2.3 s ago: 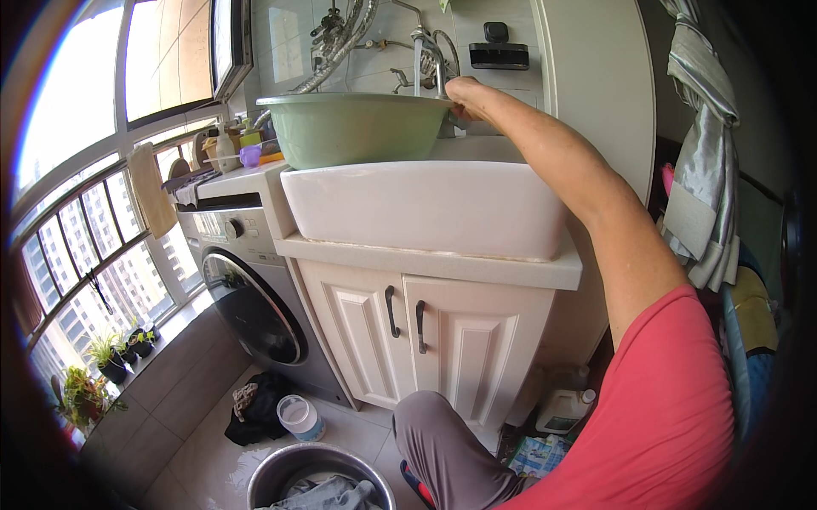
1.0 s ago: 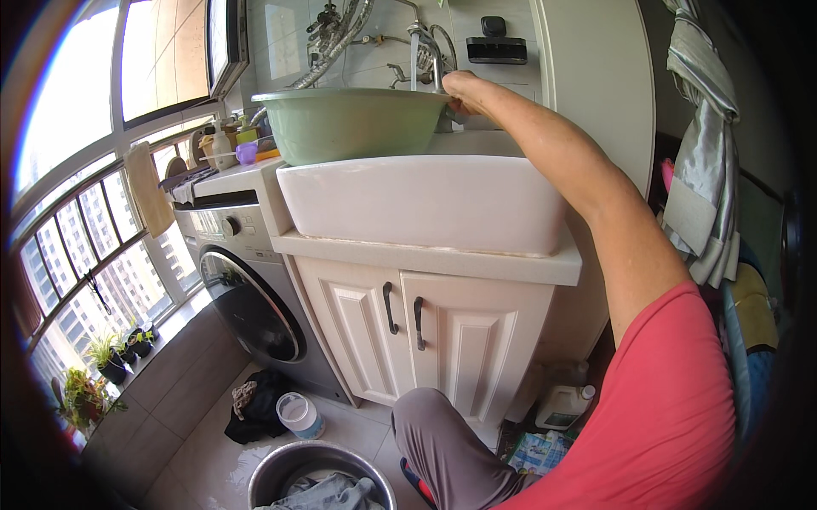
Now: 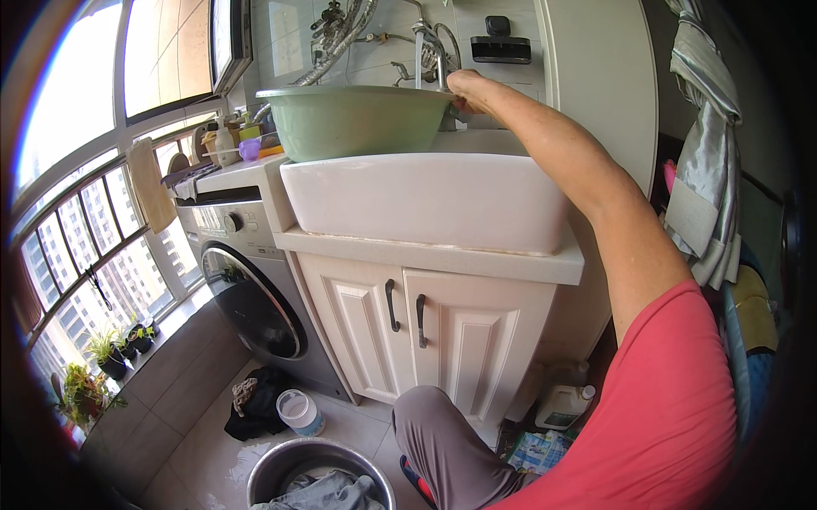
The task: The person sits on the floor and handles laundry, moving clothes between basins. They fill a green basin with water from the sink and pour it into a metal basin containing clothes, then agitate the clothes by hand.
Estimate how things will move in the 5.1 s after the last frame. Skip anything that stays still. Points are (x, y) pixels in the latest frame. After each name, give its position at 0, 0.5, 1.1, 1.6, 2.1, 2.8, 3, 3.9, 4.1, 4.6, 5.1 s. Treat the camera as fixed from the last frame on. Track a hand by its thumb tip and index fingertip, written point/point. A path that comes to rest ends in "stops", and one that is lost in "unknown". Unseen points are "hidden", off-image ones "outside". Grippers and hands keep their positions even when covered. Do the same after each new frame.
light green plastic basin: (356, 121) (356, 121) (357, 121) (358, 122) (353, 120) (432, 90) (421, 95) (412, 99) (407, 100) (398, 109) (355, 122)
left hand: outside outside outside outside outside outside outside outside outside outside outside/(308, 509)
right hand: (452, 84)/(448, 89) (451, 83)/(447, 87) (451, 83)/(447, 86) (452, 83)/(450, 88) (445, 86)/(443, 88) (450, 82)/(467, 84) (449, 82)/(465, 85) (448, 79)/(465, 85) (450, 77)/(468, 83) (450, 75)/(455, 87) (439, 92)/(448, 92)

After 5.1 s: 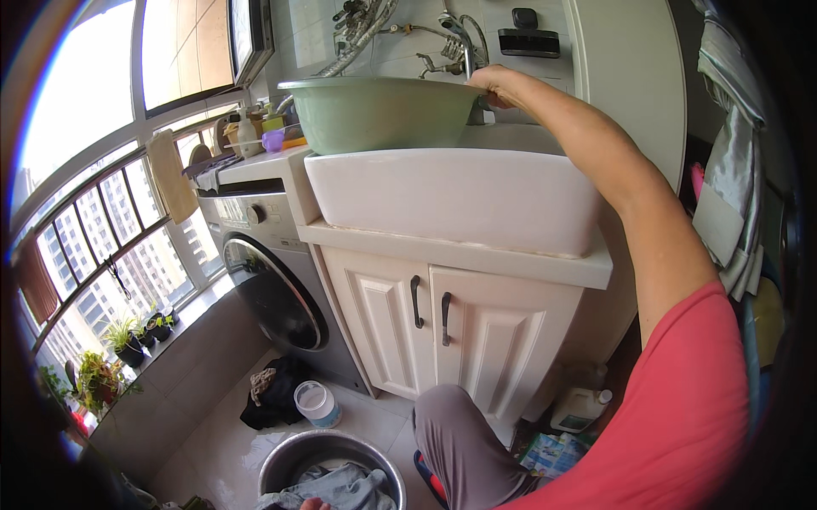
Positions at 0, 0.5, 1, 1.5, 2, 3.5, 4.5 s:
light green plastic basin: (380, 115) (375, 102) (359, 130) (311, 326) (296, 500) outside (212, 477)
left hand: (321, 505)/(318, 502) (209, 189)/(229, 201) (187, 83)/(206, 93) unknown
right hand: (466, 86)/(476, 86) (459, 60)/(479, 54) (447, 34)/(459, 31) unknown

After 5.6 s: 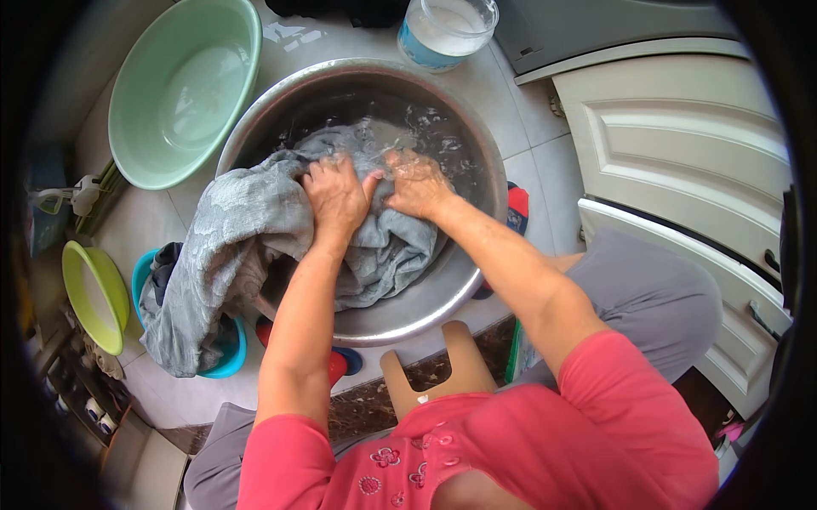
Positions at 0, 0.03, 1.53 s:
left hand: (376, 178)/(344, 153) (371, 168)/(342, 150) (340, 176)/(338, 185)
right hand: (385, 201)/(388, 155) (382, 196)/(386, 153) (373, 198)/(373, 173)

